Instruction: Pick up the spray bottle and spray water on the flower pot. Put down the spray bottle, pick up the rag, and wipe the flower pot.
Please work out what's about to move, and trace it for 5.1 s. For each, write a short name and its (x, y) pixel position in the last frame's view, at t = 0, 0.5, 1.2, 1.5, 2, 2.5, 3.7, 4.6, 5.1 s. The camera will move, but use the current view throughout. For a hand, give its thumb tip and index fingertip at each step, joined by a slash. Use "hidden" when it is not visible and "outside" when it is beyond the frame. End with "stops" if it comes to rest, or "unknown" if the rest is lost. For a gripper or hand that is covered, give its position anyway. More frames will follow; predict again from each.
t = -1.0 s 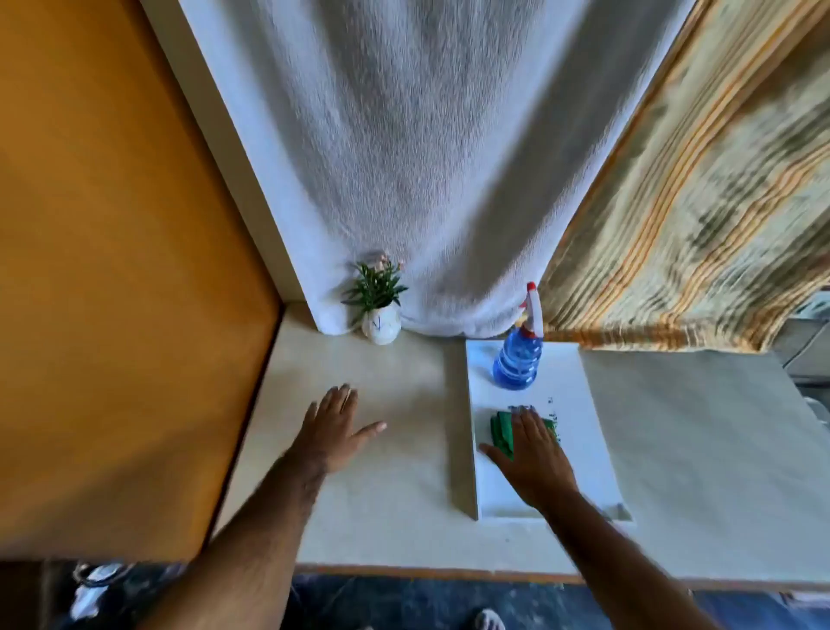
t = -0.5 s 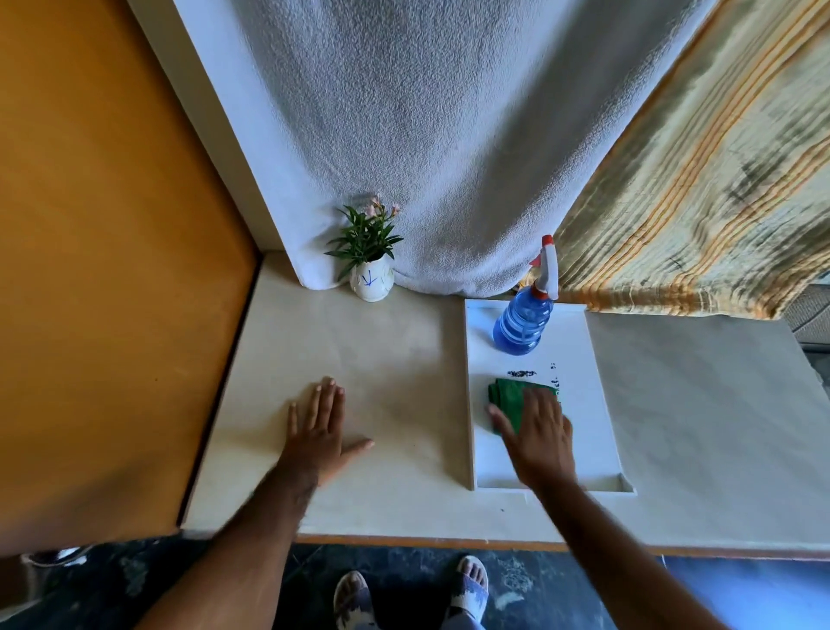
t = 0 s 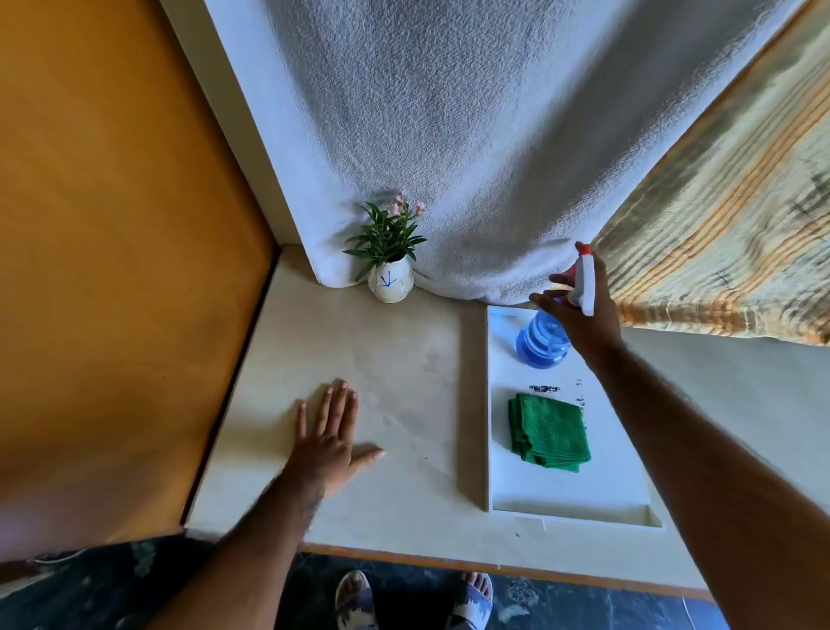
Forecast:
blue spray bottle: (550, 326) (532, 320) (425, 377) (425, 375) (426, 376) (494, 320) (551, 320) stops
folded green rag: (549, 431) (549, 431) (549, 431) (549, 431) (549, 431) (549, 431) (549, 431) (426, 348) (376, 294)
right hand: (535, 302)/(570, 259) (524, 276)/(526, 264) (390, 318)/(398, 323) (391, 313)/(402, 323) (397, 315)/(406, 322) (499, 268)/(498, 251) (518, 421)/(562, 368) (449, 361)/(426, 331) (391, 302)/(373, 288)

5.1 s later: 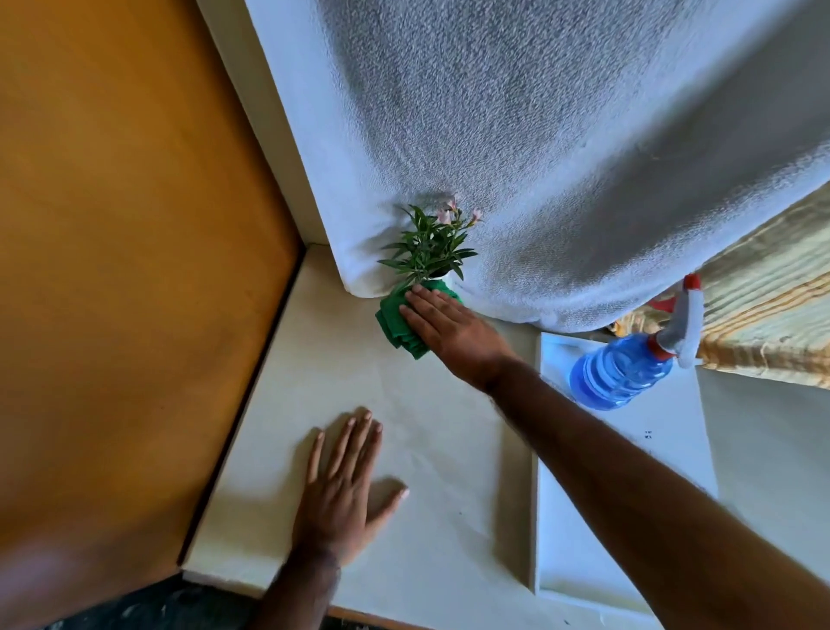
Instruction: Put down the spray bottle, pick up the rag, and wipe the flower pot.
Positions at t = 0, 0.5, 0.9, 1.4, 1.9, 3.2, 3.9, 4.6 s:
folded green rag: (415, 317) (399, 322) (406, 327) (413, 320) (414, 320) (419, 319) (435, 342) (594, 491)
right hand: (432, 324)/(411, 306) (416, 331)/(393, 313) (422, 333)/(399, 321) (427, 327)/(404, 312) (436, 326)/(411, 308) (445, 325)/(416, 306) (463, 345)/(429, 321) (580, 521)/(590, 466)

